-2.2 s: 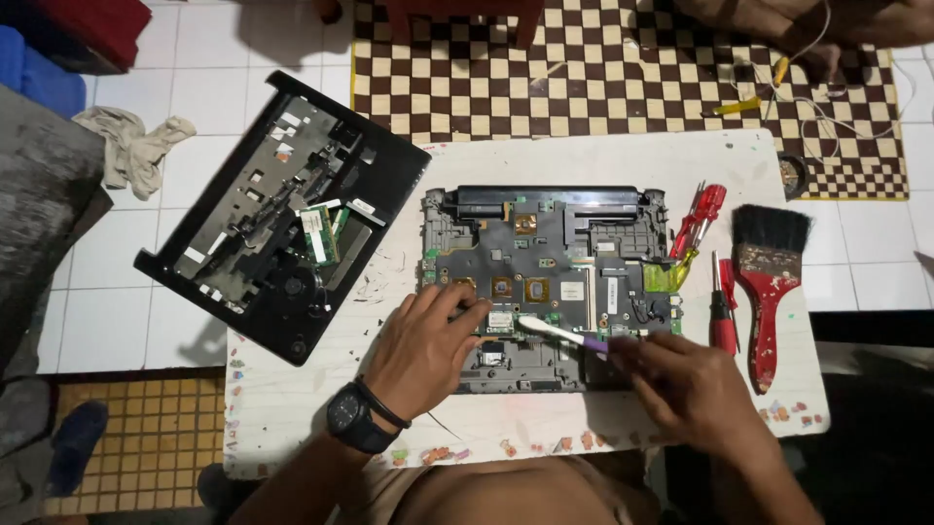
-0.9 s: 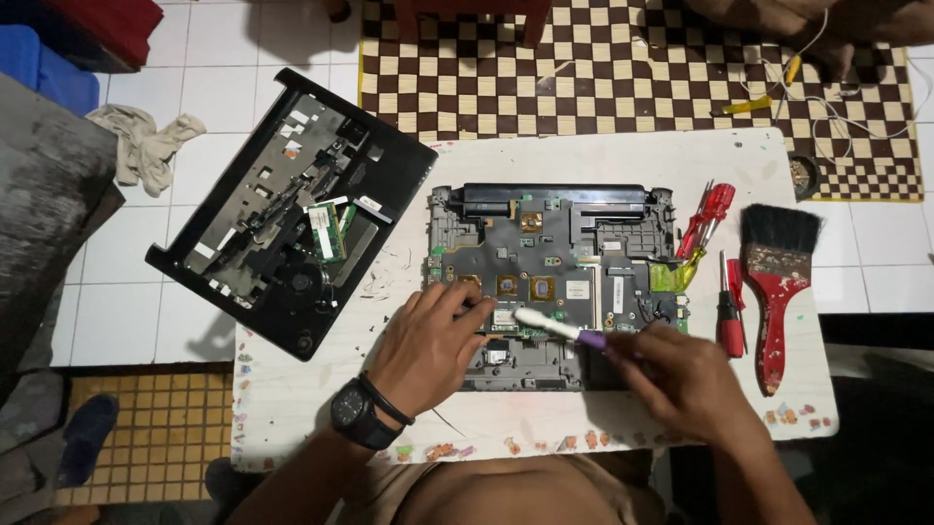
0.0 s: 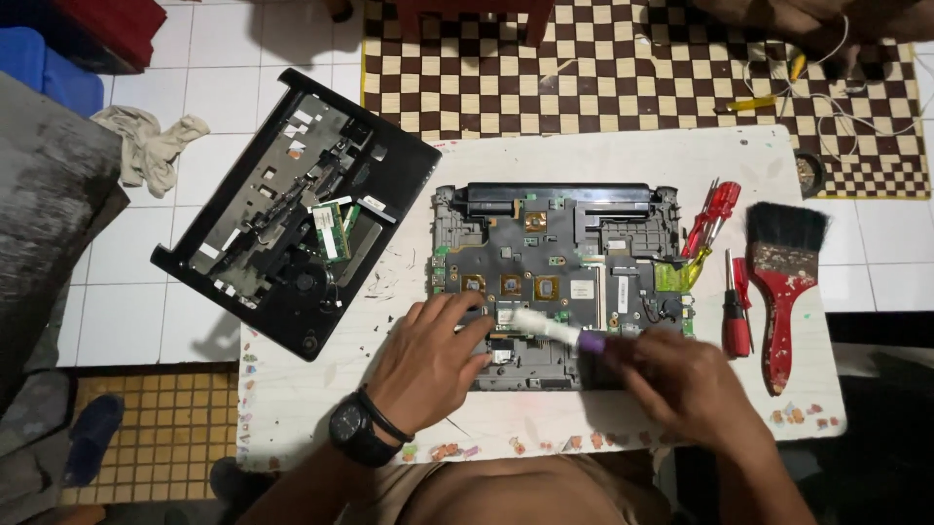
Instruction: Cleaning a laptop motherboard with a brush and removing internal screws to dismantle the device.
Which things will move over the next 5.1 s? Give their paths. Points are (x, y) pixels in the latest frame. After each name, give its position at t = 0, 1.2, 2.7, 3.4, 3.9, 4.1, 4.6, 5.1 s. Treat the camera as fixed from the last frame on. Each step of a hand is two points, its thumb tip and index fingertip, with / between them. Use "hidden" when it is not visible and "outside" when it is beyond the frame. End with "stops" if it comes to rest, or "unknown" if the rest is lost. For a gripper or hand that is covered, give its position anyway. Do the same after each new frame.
purple and white toothbrush: (584, 340) (744, 318) (715, 317) stops
screwdriver with red and black handle: (734, 308) (734, 308) (734, 308) (758, 318) (757, 338) (711, 358) (589, 329) (579, 321)
left hand: (486, 357)/(488, 323) (536, 390)/(532, 364) (504, 338)/(500, 303) (503, 339)/(501, 303) (502, 338)/(499, 302) (498, 339)/(501, 305) stops
right hand: (625, 371)/(611, 349) (739, 348)/(754, 320) (762, 341)/(775, 319) (742, 336)/(757, 337) (747, 356)/(766, 351) (731, 372)/(744, 355) (614, 346)/(622, 328) (604, 342)/(610, 323)

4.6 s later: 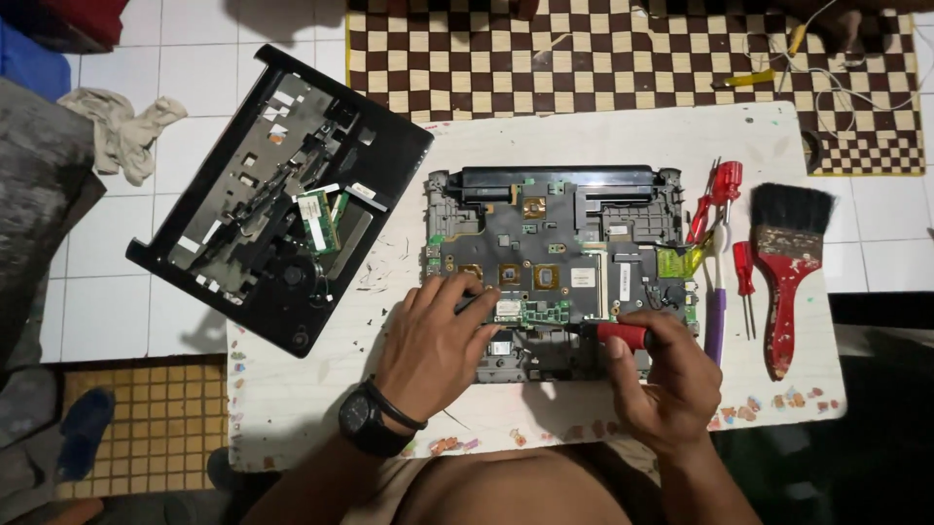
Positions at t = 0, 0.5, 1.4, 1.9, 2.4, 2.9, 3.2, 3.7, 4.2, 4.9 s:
screwdriver with red and black handle: (595, 331) (586, 326) (562, 332) (537, 324) (531, 323) (525, 323) (534, 322) (541, 322) (538, 317) (535, 317)
left hand: (493, 326)/(495, 294) (493, 326)/(495, 295) (492, 323)/(494, 294) (469, 325)/(495, 293) (465, 334)/(494, 294) (484, 342)/(512, 314) (512, 323)/(528, 312) (549, 345)/(519, 318) (538, 324)/(525, 320) (543, 338)/(532, 315)
right hand: (616, 340)/(625, 321) (606, 335)/(612, 315) (566, 343)/(572, 320) (537, 336)/(540, 308) (528, 333)/(532, 302) (546, 344)/(520, 289) (529, 340)/(544, 306) (515, 347)/(543, 310) (523, 329)/(530, 282) (514, 351)/(536, 267)

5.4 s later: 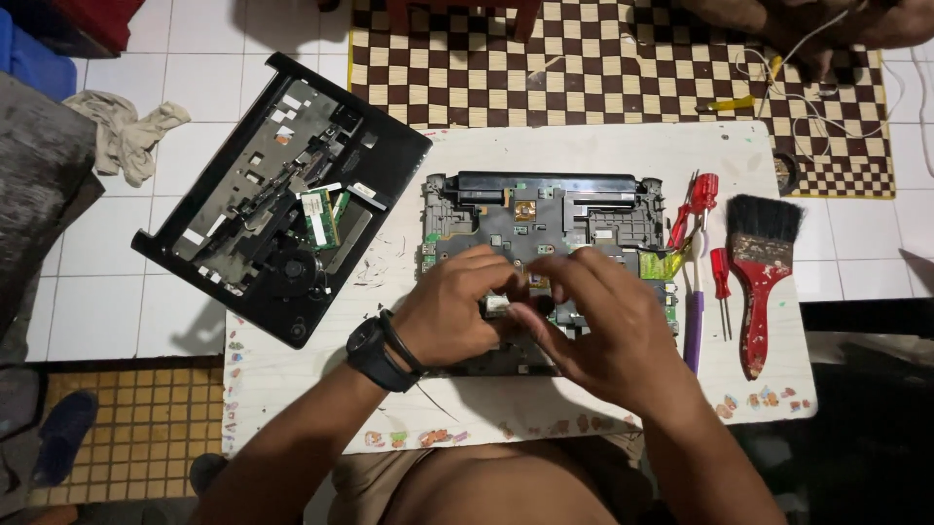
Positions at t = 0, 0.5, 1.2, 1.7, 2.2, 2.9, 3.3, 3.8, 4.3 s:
screwdriver with red and black handle: (534, 305) (531, 302) (534, 307) (543, 302) (571, 305) (620, 316) (608, 324) (642, 321) (636, 321)
left hand: (526, 311)/(506, 303) (531, 316)/(521, 303) (518, 316)/(518, 305) (524, 327)/(534, 279) (496, 325)/(498, 301) (533, 349)/(521, 327) (525, 349)/(520, 340) (376, 351)/(362, 351) (362, 354)/(346, 363)
right hand: (516, 308)/(533, 272) (521, 309)/(530, 287) (530, 323)/(534, 255) (548, 317)/(543, 268) (596, 306)/(608, 261) (668, 316)/(692, 276) (654, 319)/(681, 280) (683, 312)/(708, 283) (679, 313)/(702, 285)

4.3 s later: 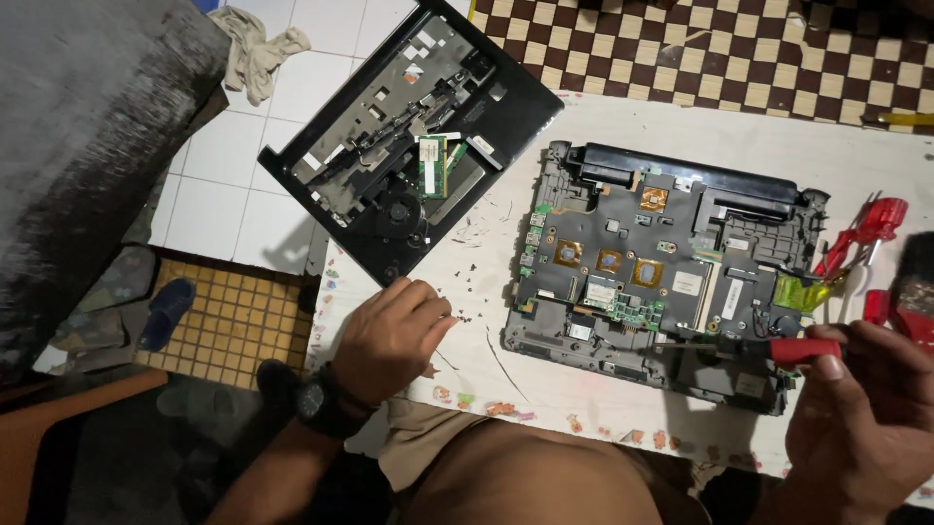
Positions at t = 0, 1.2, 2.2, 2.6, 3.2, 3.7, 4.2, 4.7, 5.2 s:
purple and white toothbrush: (857, 292) (857, 292) (857, 292) (857, 292) (825, 348) (838, 349) (716, 367) (658, 352) (644, 353)
screwdriver with red and black handle: (762, 349) outside (856, 376) (854, 364) stops
left hand: (457, 311)/(440, 316) (484, 316)/(478, 307) (557, 310)/(568, 266) (587, 314)/(590, 279) (590, 308)/(591, 282) (584, 317)/(588, 289) (585, 317)/(592, 288) (583, 318)/(592, 288) (581, 323)/(589, 286)
right hand: (825, 353)/(866, 328) outside (830, 399)/(844, 409) (805, 385)/(836, 402) (795, 382)/(813, 401) (808, 390)/(826, 403) (716, 434)/(729, 422) (660, 413)/(666, 389) (650, 419)/(652, 403)

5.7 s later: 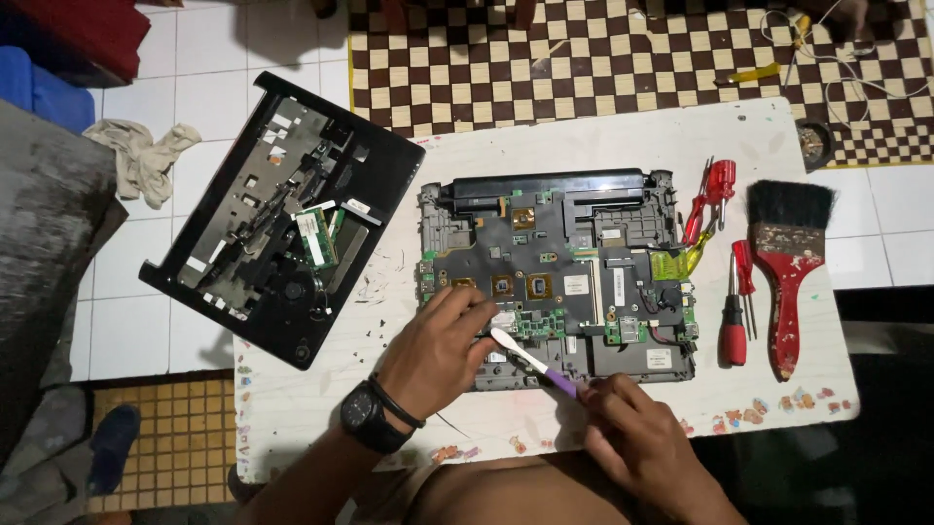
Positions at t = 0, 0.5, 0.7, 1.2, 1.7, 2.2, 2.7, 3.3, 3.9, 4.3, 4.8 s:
purple and white toothbrush: (549, 373) (556, 363) (549, 368) (550, 361) (550, 354) (571, 363) (571, 367) (570, 353) (557, 362) (568, 355) (571, 359)
right hand: (586, 426)/(579, 400) (593, 417)/(588, 398) (587, 423)/(579, 394) (582, 415)/(579, 396) (584, 408)/(578, 383) (603, 417)/(598, 390) (607, 420)/(605, 412) (607, 408)/(600, 392) (595, 413)/(587, 395) (606, 406)/(598, 402) (606, 414)/(595, 396)

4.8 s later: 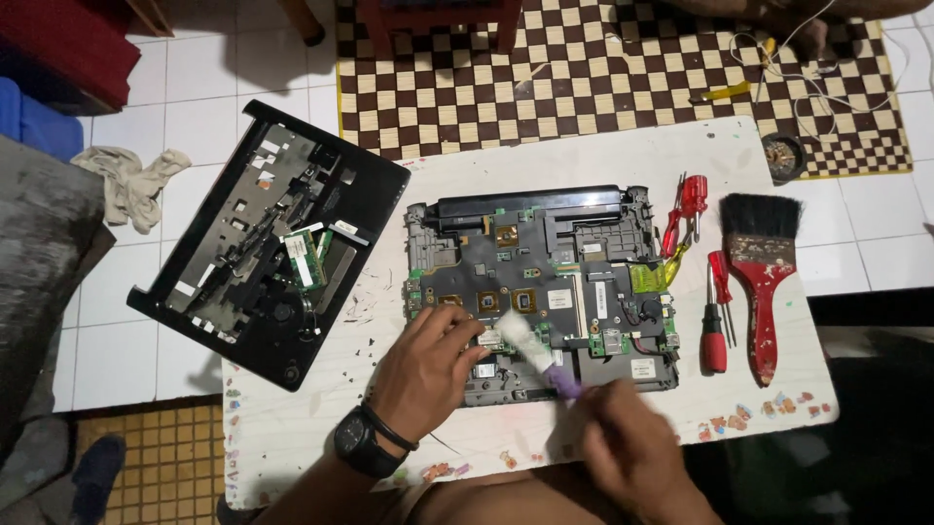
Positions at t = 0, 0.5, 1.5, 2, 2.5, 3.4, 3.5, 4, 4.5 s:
purple and white toothbrush: (555, 372) (540, 382) (556, 374) (565, 367) (555, 377) (575, 357) (570, 360) (562, 369) (565, 380)
left hand: (482, 352)/(479, 325) (482, 354)/(481, 328) (481, 355)/(481, 327) (485, 356)/(483, 332) (485, 362)/(482, 331) (482, 359)/(479, 333) (481, 360)/(479, 334) (483, 345)/(487, 347) (484, 343)/(494, 348)
right hand: (592, 425)/(581, 407) (580, 435)/(572, 423) (590, 420)/(584, 409) (596, 413)/(590, 400) (588, 424)/(583, 420) (603, 409)/(600, 397) (603, 422)/(597, 400) (591, 422)/(585, 415) (596, 425)/(587, 429)

